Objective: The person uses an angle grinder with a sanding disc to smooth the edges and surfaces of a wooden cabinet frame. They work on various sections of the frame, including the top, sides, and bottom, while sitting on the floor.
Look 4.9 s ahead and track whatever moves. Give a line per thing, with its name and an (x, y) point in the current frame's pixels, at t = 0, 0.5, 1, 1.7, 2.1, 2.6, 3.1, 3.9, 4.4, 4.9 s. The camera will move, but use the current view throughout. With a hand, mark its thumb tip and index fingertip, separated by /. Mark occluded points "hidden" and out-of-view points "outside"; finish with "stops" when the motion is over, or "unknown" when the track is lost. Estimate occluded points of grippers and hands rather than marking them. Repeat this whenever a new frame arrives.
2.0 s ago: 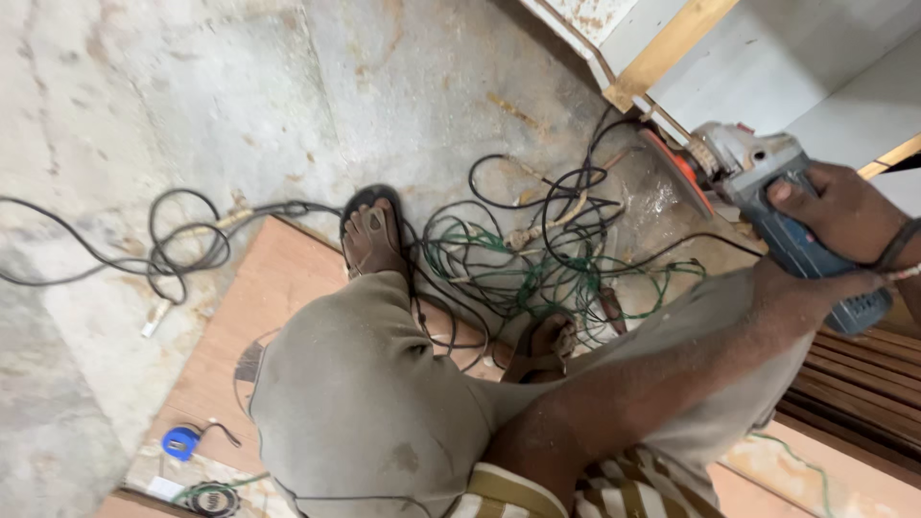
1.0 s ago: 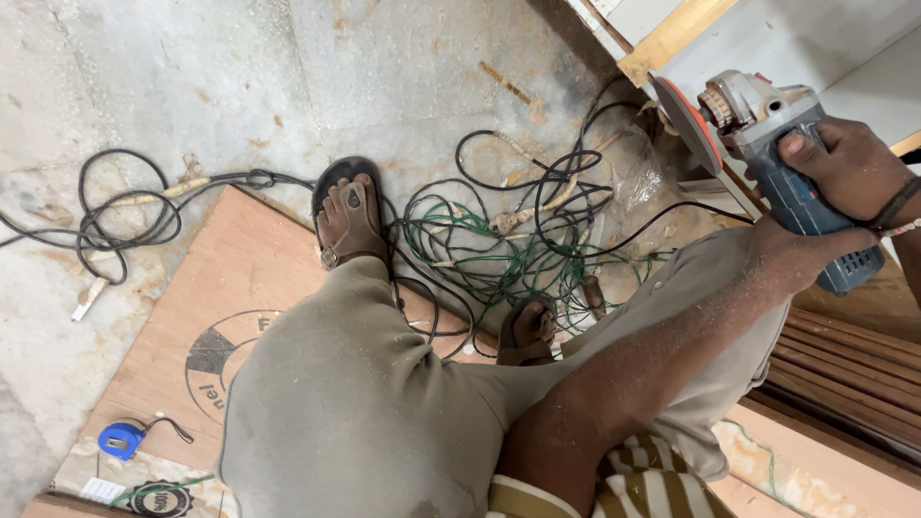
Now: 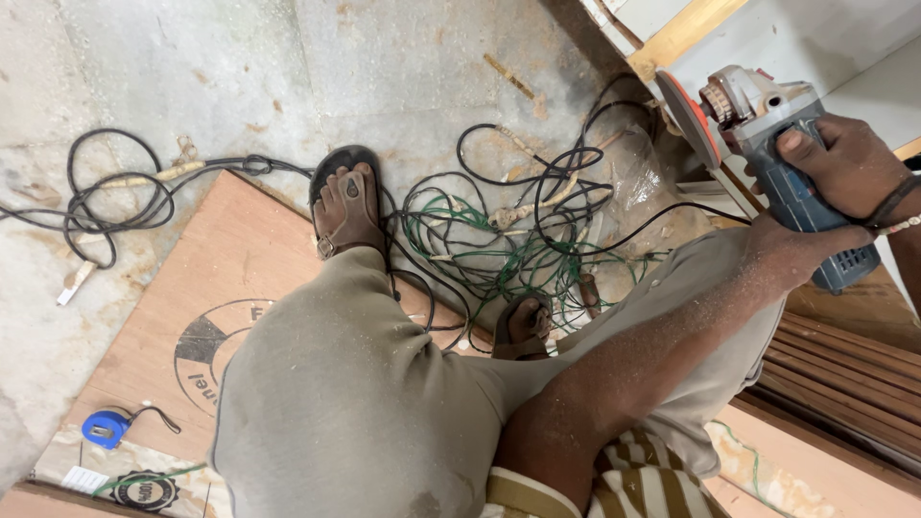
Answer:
blue and grey angle grinder with orange sanding disc: (780, 155) (783, 151) (783, 148) (786, 155) (782, 146) (817, 181) (841, 214) (774, 234) (709, 222) (681, 203)
left hand: (860, 238)/(831, 218) (863, 232)/(835, 212) (865, 231)/(835, 209) (864, 239)/(839, 221) (866, 228)/(844, 213) (877, 275)/(845, 239) (828, 327)/(813, 284) (791, 288)/(762, 264) (724, 255)/(720, 234) (706, 221)/(690, 202)
right hand: (771, 139)/(771, 159) (775, 132)/(770, 147) (772, 129)/(769, 146) (781, 139)/(777, 153) (777, 128)/(772, 140) (819, 158)/(800, 166) (847, 227)/(819, 210) (731, 255)/(785, 225) (688, 274)/(738, 233) (670, 256)/(714, 211)

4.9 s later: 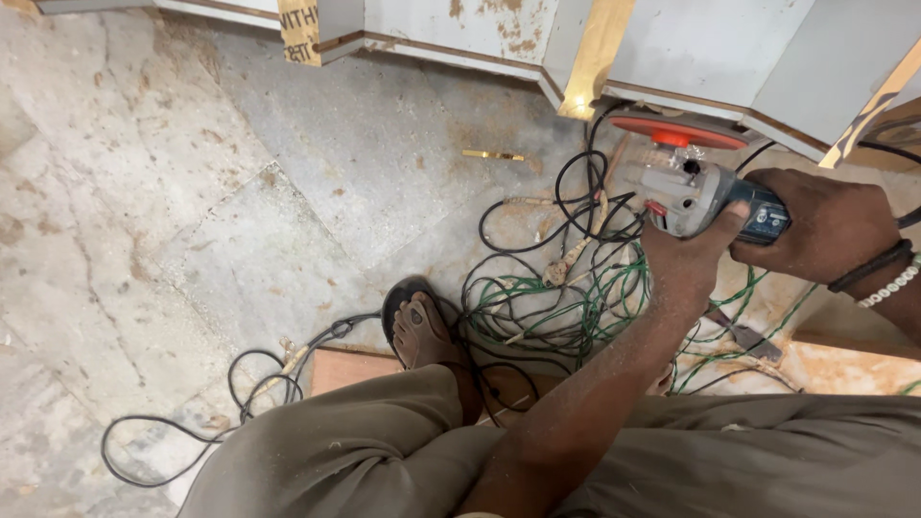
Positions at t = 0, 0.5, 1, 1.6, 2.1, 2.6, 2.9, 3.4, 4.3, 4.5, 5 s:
blue and grey angle grinder with orange sanding disc: (708, 196) (704, 185) (709, 178) (710, 174) (711, 173) (719, 180) (722, 175) (726, 197) (706, 197) (703, 200) (697, 194)
left hand: (741, 208)/(715, 192) (733, 193)/(703, 183) (730, 188)/(702, 177) (731, 191)/(709, 182) (732, 192)/(709, 179) (739, 198)/(713, 183) (742, 195)/(715, 181) (752, 210)/(710, 178) (730, 212)/(681, 178) (723, 213)/(673, 179) (721, 204)/(685, 174)
right hand: (733, 251)/(754, 183) (725, 231)/(746, 173) (725, 231)/(748, 170) (727, 229)/(757, 169) (731, 225)/(755, 171) (735, 227)/(758, 166) (735, 229)/(760, 168) (748, 242)/(773, 182) (738, 237)/(762, 180) (738, 239)/(761, 183) (731, 224)/(748, 176)

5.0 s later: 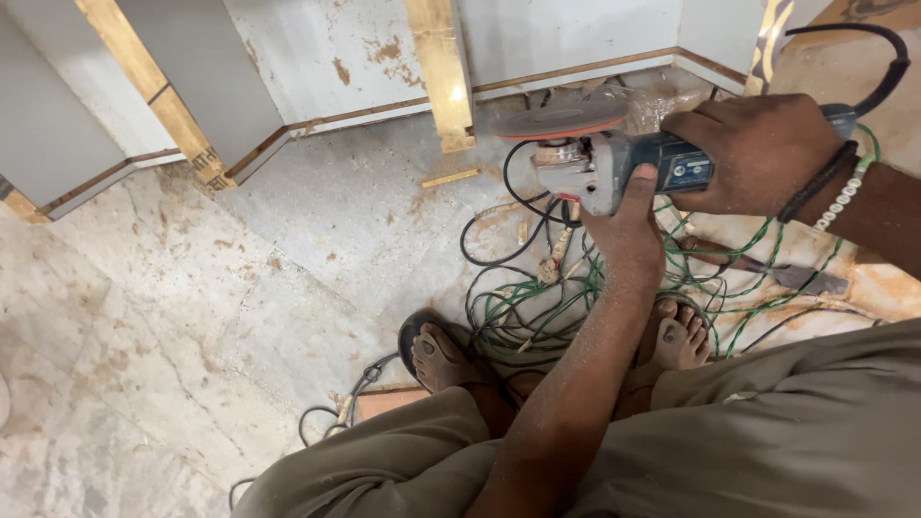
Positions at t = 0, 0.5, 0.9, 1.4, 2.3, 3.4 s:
blue and grey angle grinder with orange sanding disc: (627, 164) (665, 166) (668, 134) (668, 118) (695, 125) (575, 198)
left hand: (650, 170)/(613, 146) (691, 174)/(666, 159) (554, 183)/(565, 179) (476, 120)/(428, 103) (426, 194)/(413, 171) (477, 344)/(509, 266)
right hand: (676, 183)/(675, 128) (707, 206)/(711, 133) (696, 207)/(712, 141) (686, 198)/(708, 121) (704, 197)/(701, 148) (569, 277)/(552, 223)

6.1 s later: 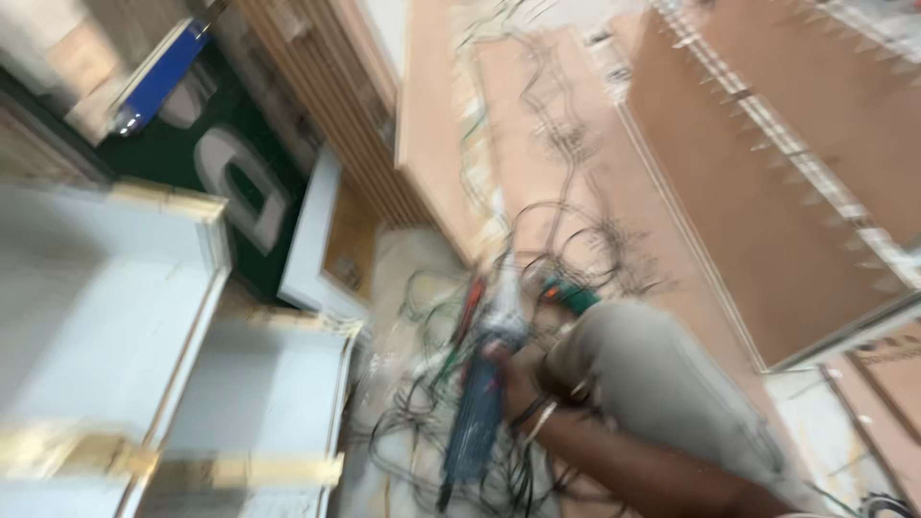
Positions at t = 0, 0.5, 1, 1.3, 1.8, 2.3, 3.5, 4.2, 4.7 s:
blue and grey angle grinder with orange sanding disc: (486, 377) (470, 340) (403, 376) (383, 384) (371, 401) (423, 408) outside outside outside
right hand: (494, 346)/(472, 358) (477, 302)/(450, 324) (409, 337)/(391, 373) (388, 350)/(372, 387) (376, 370)/(363, 403) (439, 372)/(415, 398) (426, 515)/(408, 497) outside outside

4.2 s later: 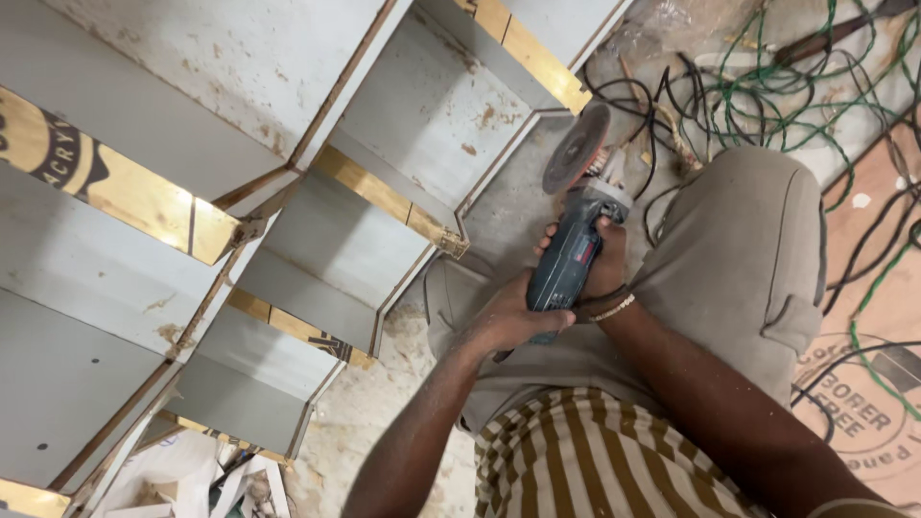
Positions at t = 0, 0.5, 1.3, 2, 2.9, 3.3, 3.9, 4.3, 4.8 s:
blue and grey angle grinder with orange sanding disc: (577, 233) (555, 232) (551, 216) (551, 215) stops
left hand: (569, 320)/(552, 289) (540, 317)/(522, 276) (537, 304)/(516, 263) (537, 301)/(515, 261) (534, 298)/(513, 256) stops
right hand: (608, 219)/(561, 218) (589, 209)/(542, 214) (586, 194)/(539, 205) stops

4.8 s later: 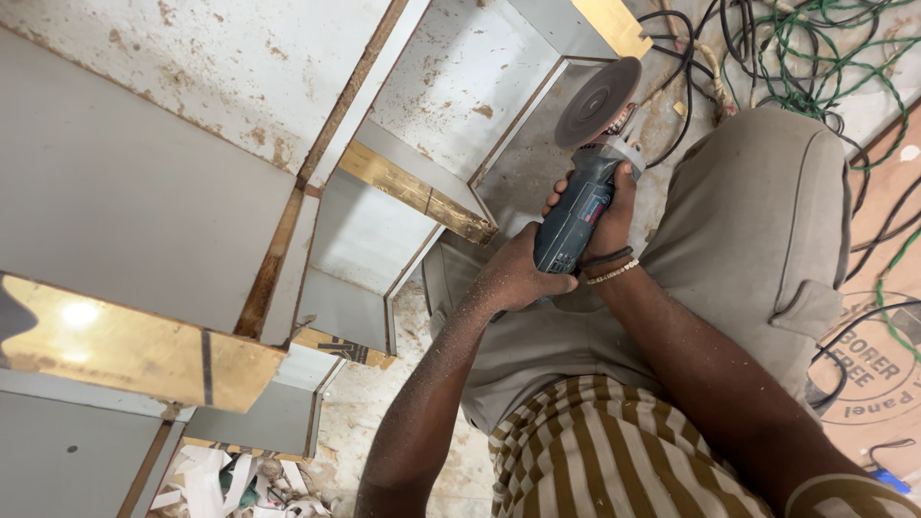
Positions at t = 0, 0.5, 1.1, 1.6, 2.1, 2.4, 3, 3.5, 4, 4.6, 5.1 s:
blue and grey angle grinder with orange sanding disc: (587, 189) (584, 195) (588, 190) (587, 188) (586, 186) (579, 204) (574, 203) (653, 218) (734, 220) (672, 200) (609, 202)
left hand: (573, 288)/(541, 237) (571, 297)/(541, 249) (574, 291)/(543, 240) (571, 288)/(541, 238) (571, 287)/(542, 243) (569, 300)/(543, 249) (567, 298)/(539, 250) (549, 146)/(542, 166) (608, 56)/(595, 79) (660, 279)/(615, 263) (605, 290)/(565, 241)
right hand: (633, 164)/(572, 176) (631, 173)/(569, 184) (634, 168)/(571, 177) (633, 166)/(570, 176) (632, 166)/(570, 175) (624, 181)/(563, 188) (610, 181)/(555, 191) (715, 198)/(643, 192) (803, 201)/(721, 188) (734, 171)/(652, 176) (661, 179)/(592, 182)

